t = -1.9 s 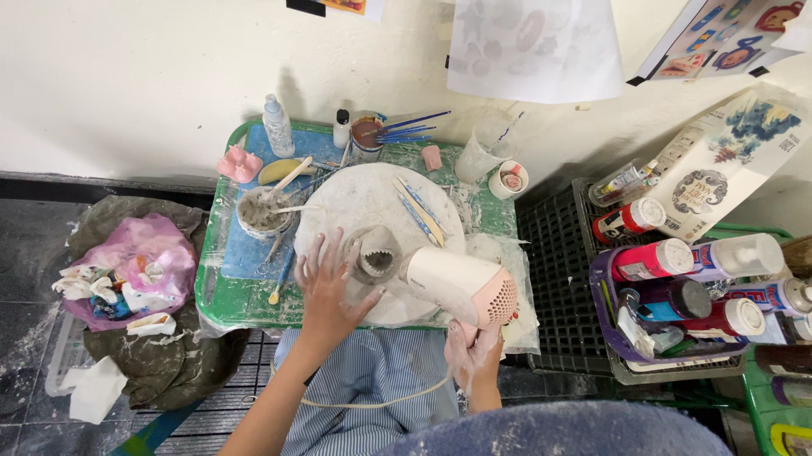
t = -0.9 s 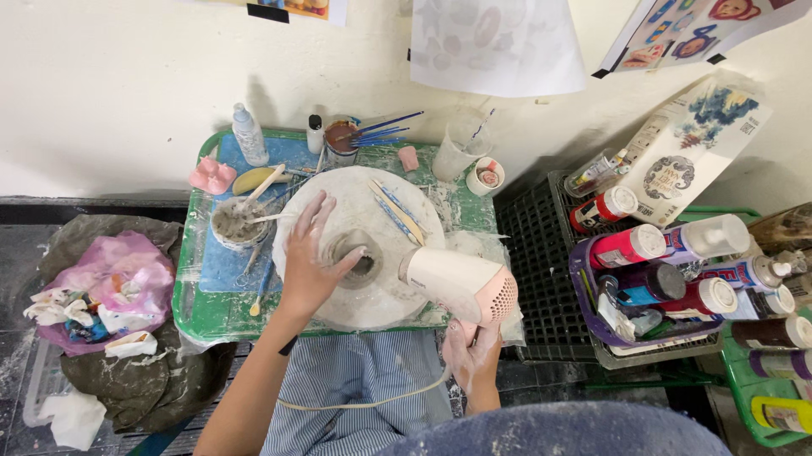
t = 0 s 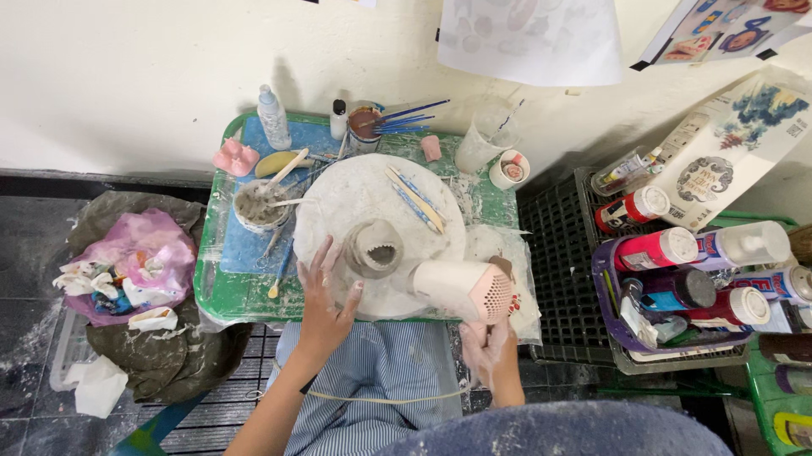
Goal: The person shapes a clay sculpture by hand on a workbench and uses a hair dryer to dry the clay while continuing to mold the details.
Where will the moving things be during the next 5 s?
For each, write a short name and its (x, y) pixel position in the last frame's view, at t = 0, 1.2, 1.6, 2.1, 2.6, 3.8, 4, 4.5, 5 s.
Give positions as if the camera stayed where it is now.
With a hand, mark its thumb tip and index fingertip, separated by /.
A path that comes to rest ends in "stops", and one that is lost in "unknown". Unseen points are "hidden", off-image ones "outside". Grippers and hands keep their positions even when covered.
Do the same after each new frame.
pink and white hair dryer: (464, 290) (464, 306) (462, 305) (454, 286) (492, 280) (496, 274) (496, 274) (484, 276) (486, 278)
gray clay shark sculpture: (376, 248) (400, 251) (410, 240) (414, 224) (412, 216) stops
left hand: (357, 285)/(337, 247) (370, 298)/(357, 256) (376, 276)/(368, 238) (389, 286)/(380, 245) (396, 246)/(380, 201) (392, 227)/(413, 156) (385, 218)/(401, 161) (405, 261)/(395, 233) (398, 265)/(384, 236)
right hand: (468, 325)/(479, 301) (463, 334)/(493, 306) (459, 335)/(488, 306) (453, 317)/(489, 290) (479, 312)/(499, 296) (483, 305)/(499, 290) (483, 306)/(497, 291) (472, 307)/(490, 292) (472, 308)/(490, 293)

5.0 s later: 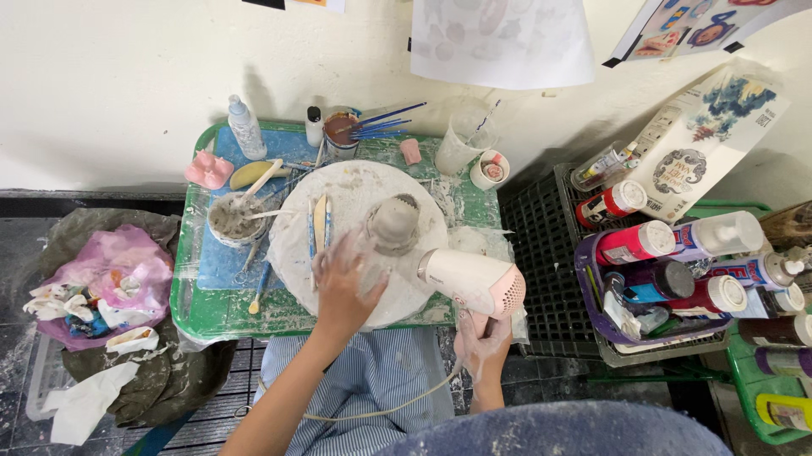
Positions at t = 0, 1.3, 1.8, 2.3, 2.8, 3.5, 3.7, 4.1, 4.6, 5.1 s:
pink and white hair dryer: (475, 281) (470, 285) (473, 285) (473, 285) (474, 286) (474, 282) (475, 285) (481, 288) (484, 288) (490, 287)
gray clay shark sculpture: (393, 223) (396, 228) (393, 227) (396, 227) (397, 229) (394, 238) (396, 241) (395, 244) (393, 244) (384, 257)
left hand: (386, 274)/(370, 246) (386, 285)/(367, 249) (383, 277)/(363, 247) (385, 268)/(366, 242) (387, 265)/(368, 234) (370, 281)/(356, 244) (367, 283)/(351, 246) (398, 279)/(377, 244) (374, 279)/(355, 250) (383, 284)/(361, 248)

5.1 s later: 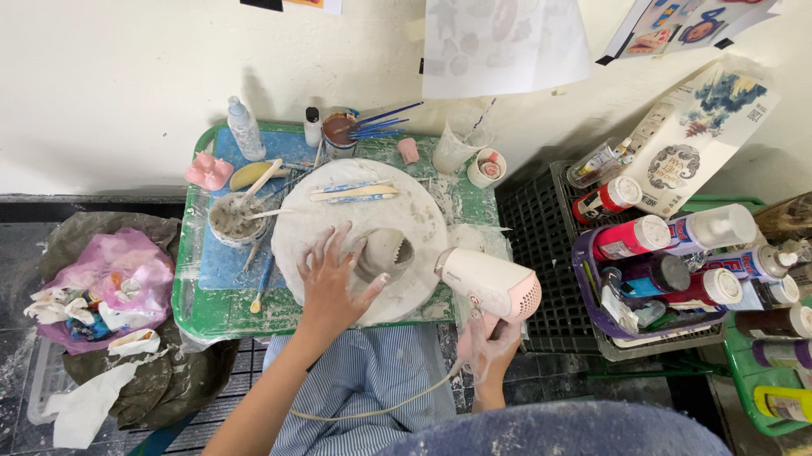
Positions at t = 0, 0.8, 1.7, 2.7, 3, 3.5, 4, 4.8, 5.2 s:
pink and white hair dryer: (490, 284) (493, 286) (473, 299) (458, 291) (467, 284) (466, 272) (461, 264) (447, 270) (446, 288)
gray clay shark sculpture: (383, 255) (386, 255) (378, 257) (369, 254) (363, 247) (351, 244) (343, 242) (347, 245) (349, 243)
left hand: (383, 281)/(361, 245) (390, 293)/(362, 252) (377, 306)/(355, 260) (369, 303)/(347, 256) (369, 287)/(333, 245) (370, 273)/(334, 222) (364, 260)/(299, 211) (365, 271)/(306, 223) (350, 281)/(304, 238)
right hand: (475, 313)/(493, 298) (478, 314)/(494, 300) (463, 329)/(473, 311) (451, 321)/(467, 302) (456, 314)/(468, 298) (458, 302)/(470, 286) (447, 297)/(459, 279) (435, 304)/(441, 283) (444, 316)/(448, 298)

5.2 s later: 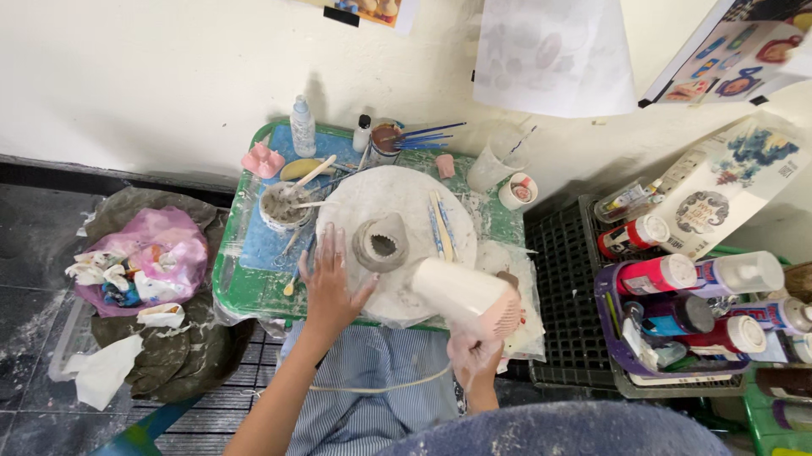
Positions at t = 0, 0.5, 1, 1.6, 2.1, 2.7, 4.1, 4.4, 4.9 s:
pink and white hair dryer: (466, 299) (440, 332) (461, 332) (500, 325) (506, 332) (523, 339) (503, 329) stops
gray clay shark sculpture: (381, 242) (380, 234) (392, 250) (403, 257) (413, 257) (420, 252) stops
left hand: (376, 278)/(340, 231) (357, 307)/(328, 263) (375, 330)/(364, 296) (372, 325)/(368, 299) (388, 315)/(373, 278) (410, 293)/(385, 255) (395, 274)/(378, 223) (395, 272)/(382, 224) (397, 260)/(388, 212)
right hand: (461, 325)/(467, 309) (431, 359)/(454, 339) (440, 351)/(446, 338) (476, 347)/(473, 339) (483, 354)/(481, 346) (497, 356)/(496, 346) (478, 350)/(478, 343) stops

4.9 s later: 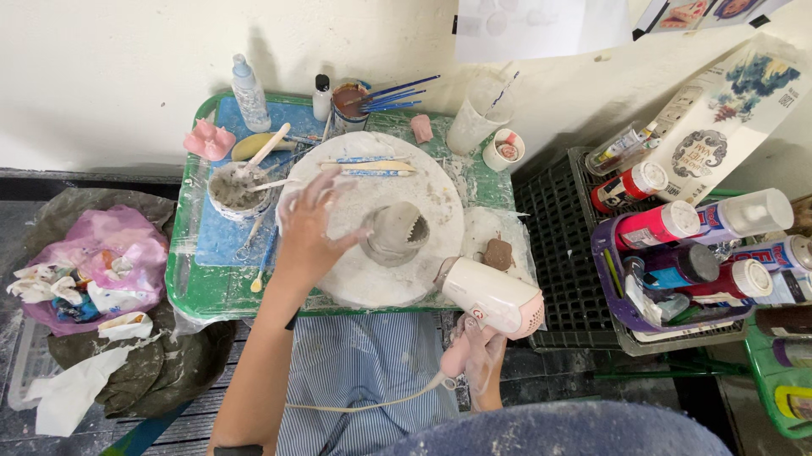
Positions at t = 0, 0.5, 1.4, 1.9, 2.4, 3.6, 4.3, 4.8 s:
pink and white hair dryer: (492, 296) (495, 298) (488, 288) (484, 289) (484, 288) (479, 275) (468, 259) (475, 267)
gray clay shark sculpture: (395, 232) (395, 232) (389, 236) (380, 235) (373, 234) (366, 234) (354, 226) (354, 222)
left hand: (371, 237)/(354, 185) (378, 244)/(366, 189) (363, 269)/(361, 254) (375, 270)/(346, 224) (375, 279)/(329, 208) (361, 282)/(323, 209) (367, 273)/(322, 195) (383, 245)/(295, 190)
right hand: (469, 319)/(468, 313) (472, 322)/(471, 315) (474, 315)/(481, 296) (471, 319)/(477, 301) (467, 317)/(473, 299) (467, 308)/(480, 290) (454, 290)/(464, 274) (459, 302)/(471, 285)

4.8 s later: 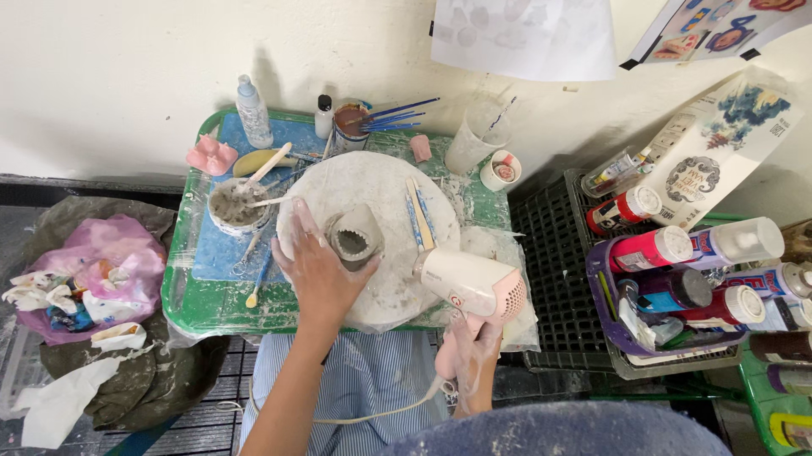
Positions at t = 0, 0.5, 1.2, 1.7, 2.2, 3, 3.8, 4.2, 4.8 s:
pink and white hair dryer: (472, 282) (469, 286) (471, 286) (471, 287) (466, 287) (495, 290) (440, 305) (328, 289) (305, 282)
left hand: (382, 260)/(297, 206) (383, 255)/(306, 207) (379, 266)/(300, 214) (370, 263)/(296, 211) (376, 270)/(303, 213) (373, 288)/(324, 229) (409, 383)/(405, 336) (284, 367)/(321, 360) (255, 359)/(318, 328)
right hand: (456, 317)/(468, 300) (458, 320)/(468, 303) (458, 318)/(466, 303) (458, 318)/(466, 303) (458, 318)/(466, 304) (480, 319)/(487, 304) (422, 336)/(431, 308) (402, 256)/(397, 243) (393, 259)/(387, 248)

